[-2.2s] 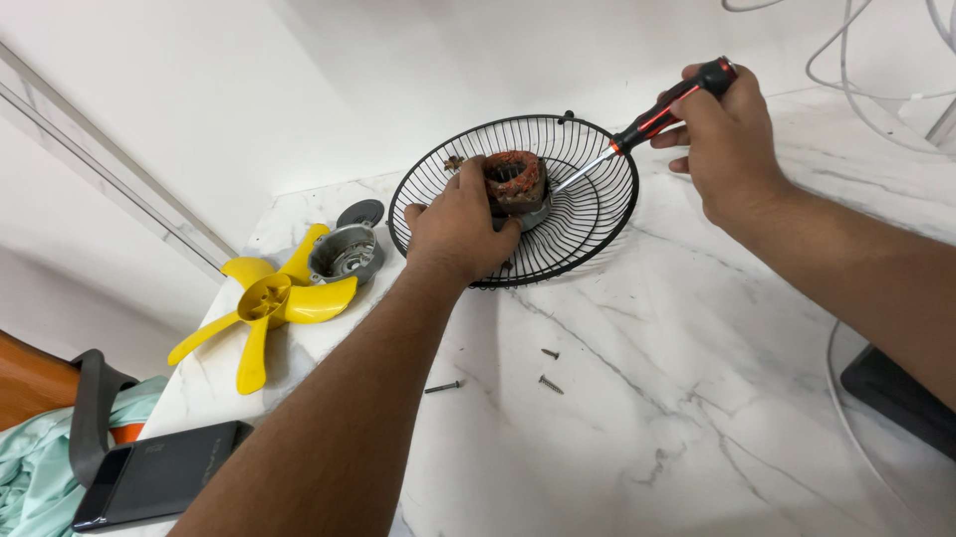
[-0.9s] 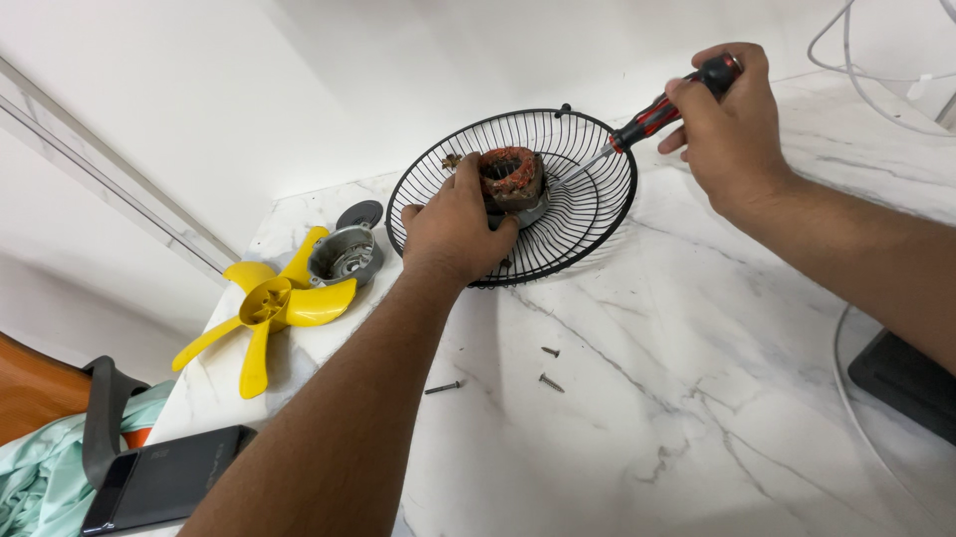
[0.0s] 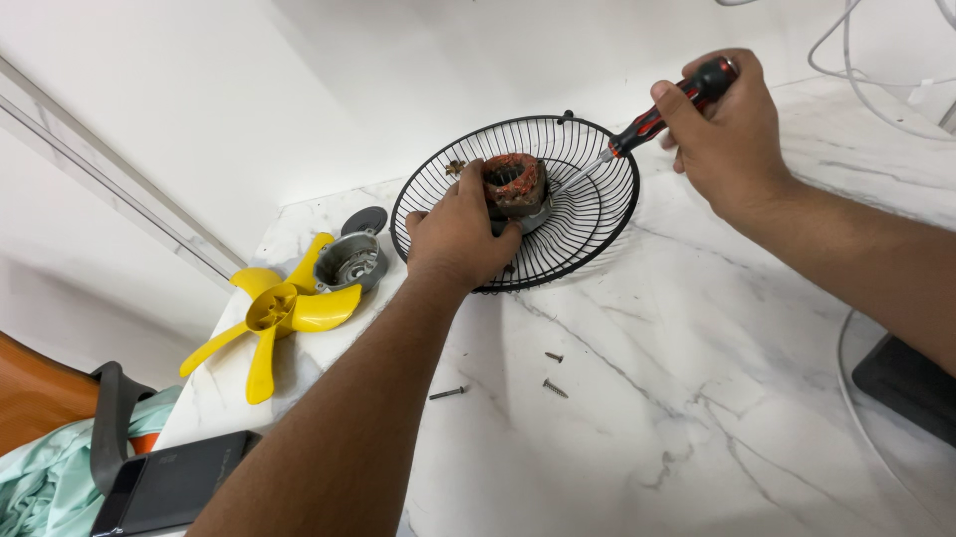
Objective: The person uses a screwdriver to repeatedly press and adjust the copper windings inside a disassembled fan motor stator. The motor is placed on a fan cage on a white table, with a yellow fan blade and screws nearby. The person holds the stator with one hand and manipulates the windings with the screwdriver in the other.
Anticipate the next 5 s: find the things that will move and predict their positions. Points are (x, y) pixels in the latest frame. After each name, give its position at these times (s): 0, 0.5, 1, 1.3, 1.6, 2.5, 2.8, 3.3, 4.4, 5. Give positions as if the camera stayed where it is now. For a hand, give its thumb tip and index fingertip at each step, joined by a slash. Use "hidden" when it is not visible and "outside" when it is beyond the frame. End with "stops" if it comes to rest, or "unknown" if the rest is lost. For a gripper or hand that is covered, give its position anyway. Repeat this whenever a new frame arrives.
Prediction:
right hand: (666, 94)/(693, 72) (680, 98)/(700, 78) (679, 90)/(697, 72) (687, 100)/(699, 78) (686, 100)/(701, 81) (676, 92)/(700, 98) (680, 91)/(699, 97) (689, 97)/(698, 85) (693, 102)/(700, 78) (667, 103)/(687, 116)

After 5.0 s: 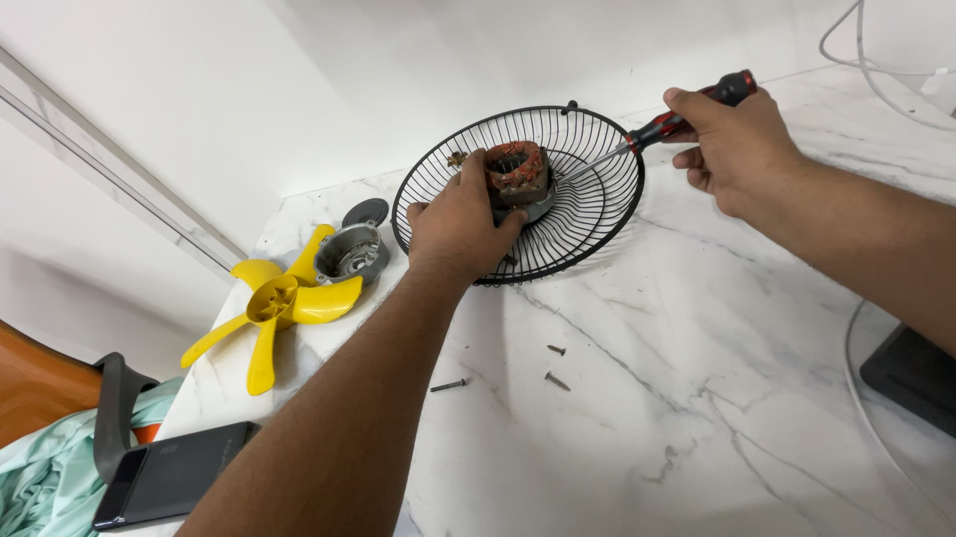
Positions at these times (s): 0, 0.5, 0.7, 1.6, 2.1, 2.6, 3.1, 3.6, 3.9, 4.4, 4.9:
right hand: (672, 93)/(693, 107) (683, 94)/(686, 108) (677, 92)/(687, 96) (678, 87)/(696, 89) (686, 87)/(704, 91) (688, 94)/(694, 87) (689, 100)/(695, 89) (683, 86)/(694, 95) (693, 84)/(695, 93) (688, 78)/(699, 93) (686, 92)/(691, 110)

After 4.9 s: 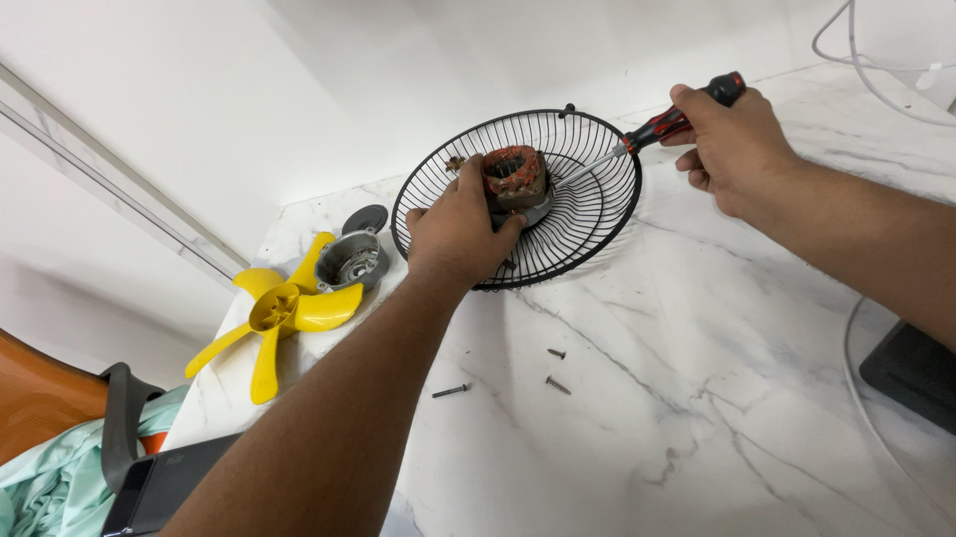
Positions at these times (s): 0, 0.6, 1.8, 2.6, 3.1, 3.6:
right hand: (681, 93)/(687, 111) (688, 85)/(693, 76) (693, 88)/(696, 80) (693, 84)/(699, 76) (692, 86)/(694, 70) (681, 88)/(687, 85)

